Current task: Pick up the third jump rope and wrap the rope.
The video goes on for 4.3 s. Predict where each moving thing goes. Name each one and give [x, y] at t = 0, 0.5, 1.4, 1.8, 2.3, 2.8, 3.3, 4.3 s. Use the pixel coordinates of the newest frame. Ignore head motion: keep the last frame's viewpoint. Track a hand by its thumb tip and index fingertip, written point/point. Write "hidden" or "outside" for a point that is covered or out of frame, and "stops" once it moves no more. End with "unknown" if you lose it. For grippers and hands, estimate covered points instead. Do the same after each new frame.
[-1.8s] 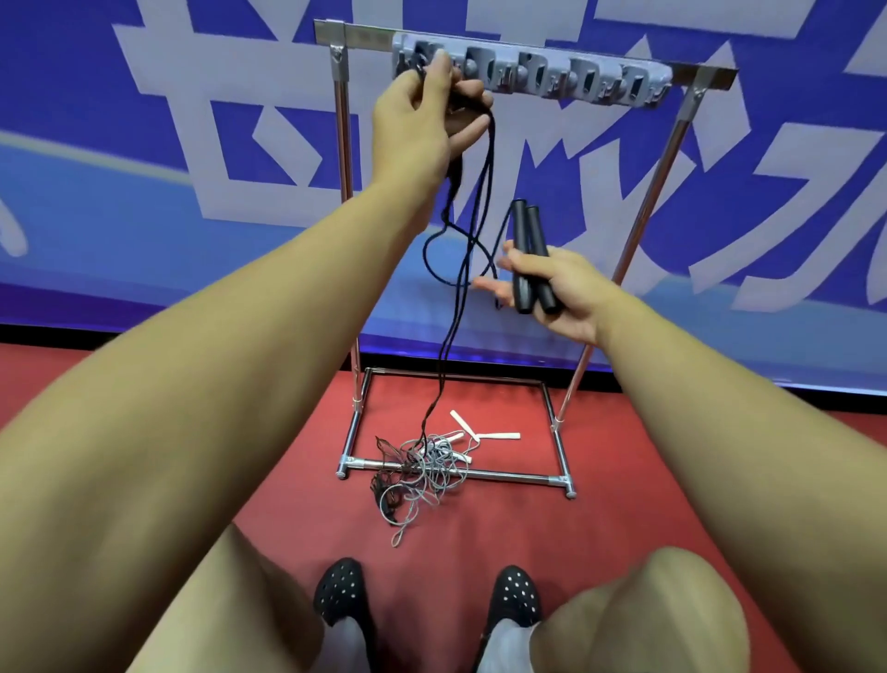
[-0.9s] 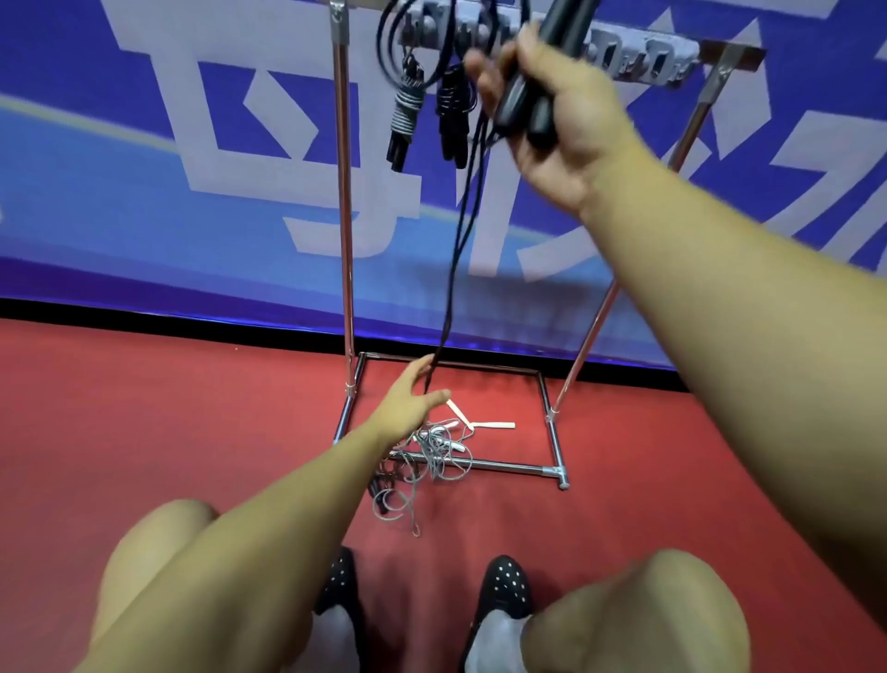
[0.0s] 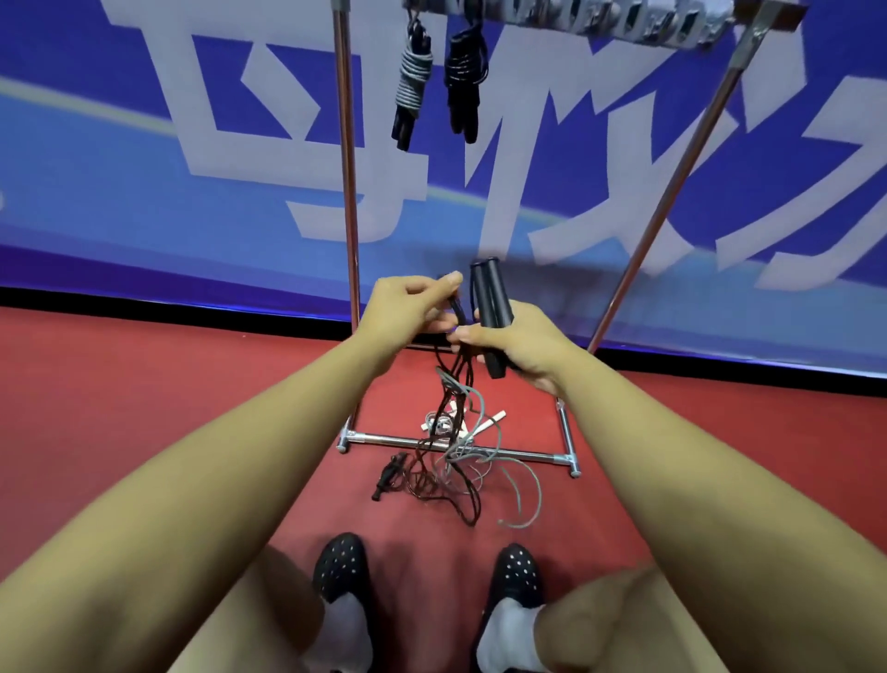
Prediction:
black jump rope: [491, 316] [579, 283] [608, 289] [589, 252] [555, 327] [501, 387] [488, 407] [524, 421]
gray jump rope with white handles: [471, 447] [461, 423] [483, 437] [462, 487] stops
thin brown jump rope with black handles: [399, 476] [401, 484] [417, 487] [397, 490] stops
left hand: [452, 276]/[454, 299] [408, 384]/[406, 396] [487, 340]/[485, 347] [495, 351]/[490, 324] [426, 314]/[435, 312] [469, 328]/[485, 351] [462, 345]/[465, 370] [472, 456]/[461, 475]
right hand: [454, 339]/[468, 323] [532, 291]/[553, 283] [561, 293]/[590, 288] [540, 253]/[571, 249] [524, 327]/[528, 333] [474, 387]/[471, 388] [476, 412]/[455, 416] [506, 424]/[500, 419]

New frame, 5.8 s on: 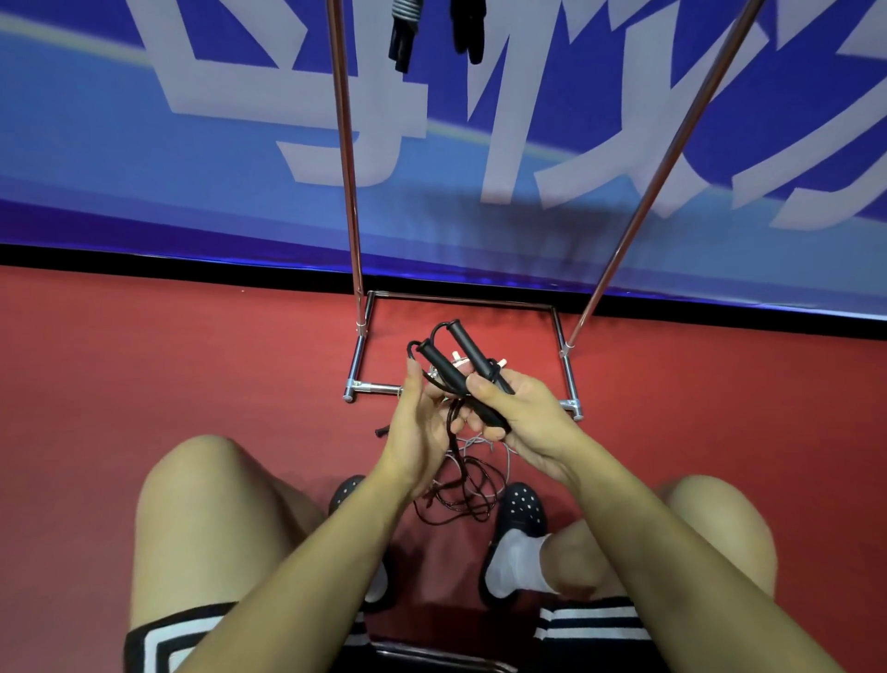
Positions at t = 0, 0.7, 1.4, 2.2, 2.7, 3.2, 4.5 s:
black jump rope: [467, 377] [480, 375] [473, 365] [461, 398] [469, 408] [490, 404] [486, 260]
left hand: [422, 356]/[482, 371] [468, 385]/[470, 411] [473, 381]/[469, 430] [475, 402]/[455, 450] [477, 430]/[469, 472] [441, 462]/[448, 484] [460, 275]/[462, 299]
right hand: [467, 380]/[459, 380] [480, 381]/[488, 356] [486, 373]/[491, 369] [459, 439]/[470, 395] [462, 455]/[460, 426] [479, 442]/[481, 425] [484, 272]/[480, 275]

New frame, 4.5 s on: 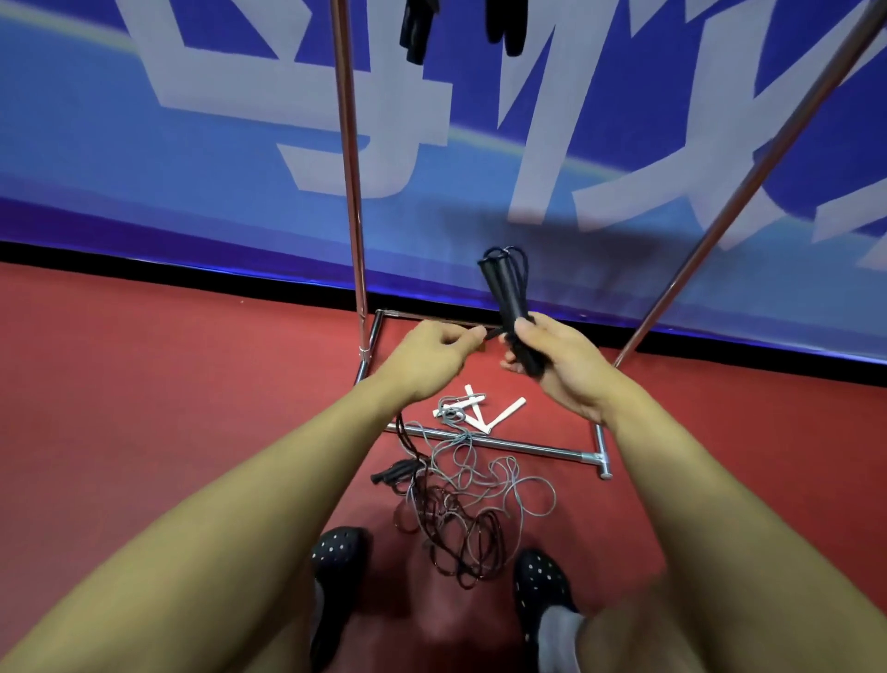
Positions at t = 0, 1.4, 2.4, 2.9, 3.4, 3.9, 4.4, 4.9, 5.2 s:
black jump rope: [513, 311] [513, 339] [496, 348] [514, 341] [505, 340] [513, 338] [531, 337] [521, 346] [520, 348]
left hand: [477, 329]/[478, 359] [476, 352]/[471, 378] [456, 366]/[474, 382] [485, 356]/[497, 371] [506, 334]/[489, 382] [508, 337]/[488, 399] [492, 350]/[495, 384] [479, 348]/[472, 379] [476, 354]/[480, 379]
right hand: [509, 326]/[503, 329] [486, 364]/[491, 341] [486, 363]/[480, 350] [498, 356]/[492, 353] [491, 346]/[490, 350] [504, 343]/[493, 344] [522, 324]/[513, 344] [515, 342]/[502, 346] [527, 330]/[503, 352]

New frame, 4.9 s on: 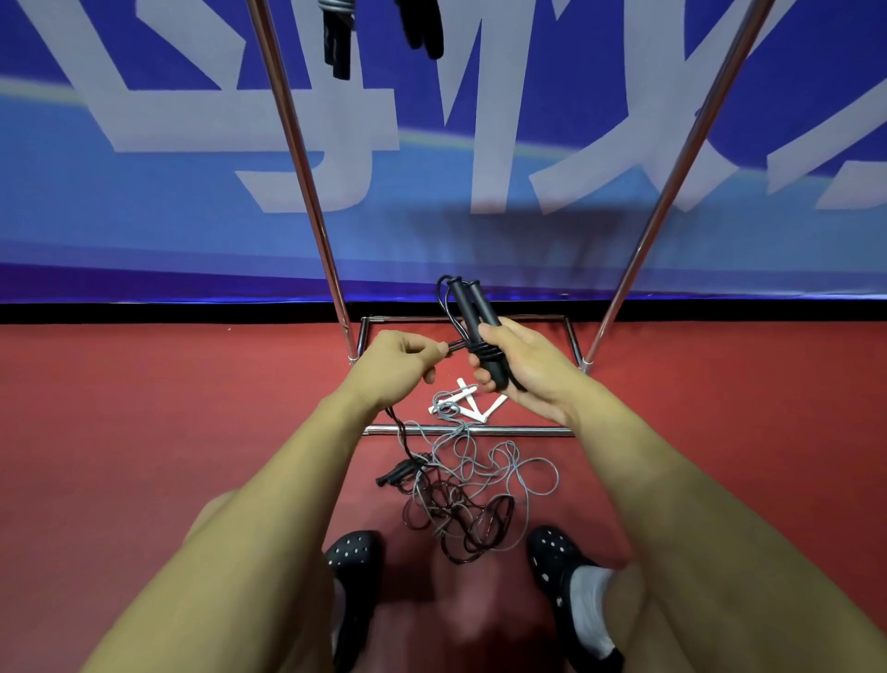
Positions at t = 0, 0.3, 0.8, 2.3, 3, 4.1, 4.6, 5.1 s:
black jump rope: [484, 334] [484, 336] [470, 350] [491, 352] [532, 309] [514, 336] [504, 348] [496, 348]
left hand: [444, 342]/[441, 372] [443, 348]/[450, 372] [453, 325]/[460, 367] [472, 351]/[475, 391] [495, 343]/[488, 401] [480, 342]/[480, 376] [474, 345]/[477, 380] [469, 358]/[477, 376]
right hand: [476, 331]/[466, 337] [488, 318]/[468, 343] [458, 361]/[452, 359] [500, 317]/[473, 362] [534, 294]/[490, 312] [498, 336]/[496, 343] [484, 354]/[481, 344] [474, 350]/[479, 341]

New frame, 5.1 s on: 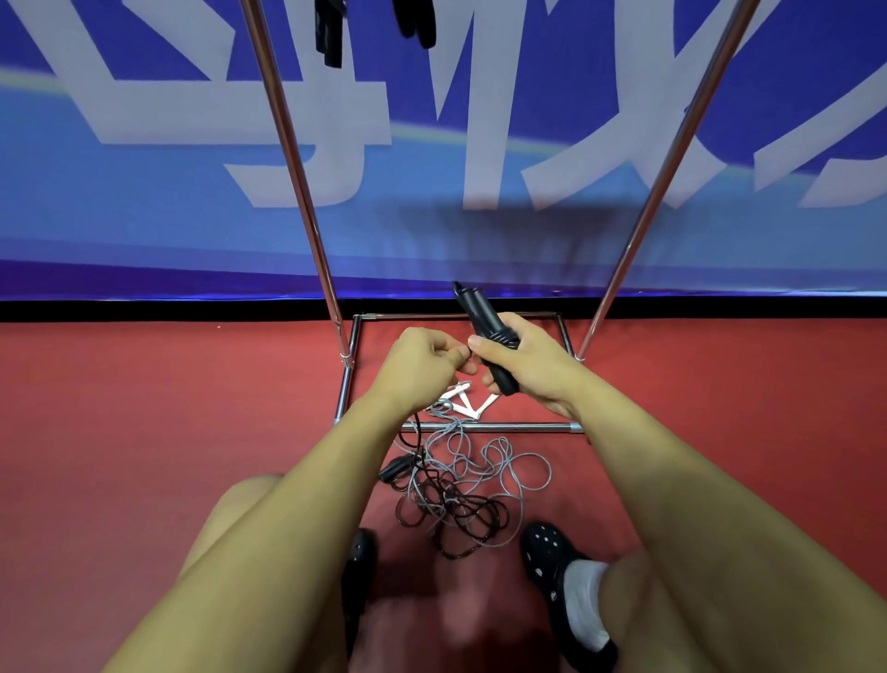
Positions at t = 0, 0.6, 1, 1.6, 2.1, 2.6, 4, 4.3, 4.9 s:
black jump rope: [489, 339] [471, 346] [488, 350] [492, 360] [518, 315] [534, 311] [507, 354] [512, 343] [537, 326]
left hand: [462, 349]/[471, 367] [465, 305]/[469, 362] [480, 323]/[488, 359] [484, 345]/[483, 377] [481, 318]/[504, 370] [483, 323]/[497, 339] [492, 332]/[466, 385] [490, 330]/[480, 386] [478, 334]/[489, 356]
right hand: [468, 341]/[473, 332] [470, 337]/[458, 337] [470, 356]/[463, 353] [479, 337]/[465, 350] [522, 285]/[480, 306] [530, 287]/[506, 314] [482, 367]/[477, 353] [486, 360]/[481, 348] [505, 340]/[501, 310]

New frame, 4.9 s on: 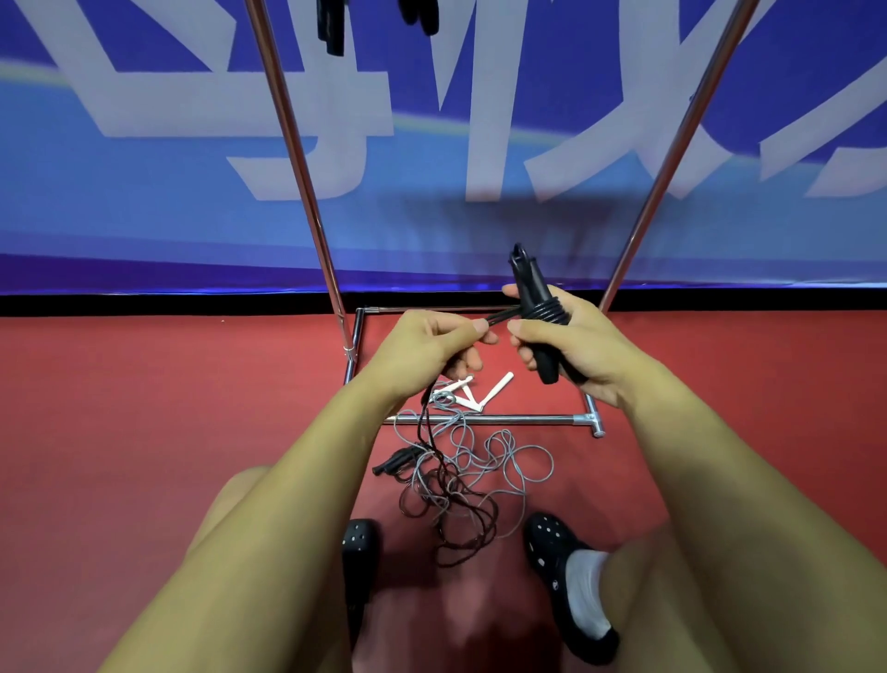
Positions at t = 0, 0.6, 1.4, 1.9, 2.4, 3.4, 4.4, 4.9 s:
black jump rope: [541, 315] [511, 322] [495, 353] [503, 345] [513, 335] [532, 325] [523, 343] [499, 353]
left hand: [481, 323]/[492, 345] [462, 318]/[471, 343] [497, 318]/[448, 370] [488, 323]/[473, 368] [454, 361]/[482, 400] [462, 320]/[472, 349] [452, 297]/[474, 357] [448, 334]/[461, 349]
right hand: [508, 329]/[504, 299] [513, 311]/[493, 312] [468, 371]/[486, 335] [479, 360]/[469, 337] [510, 303]/[484, 328] [522, 323]/[510, 312] [495, 307]/[482, 330] [489, 335]/[481, 344]

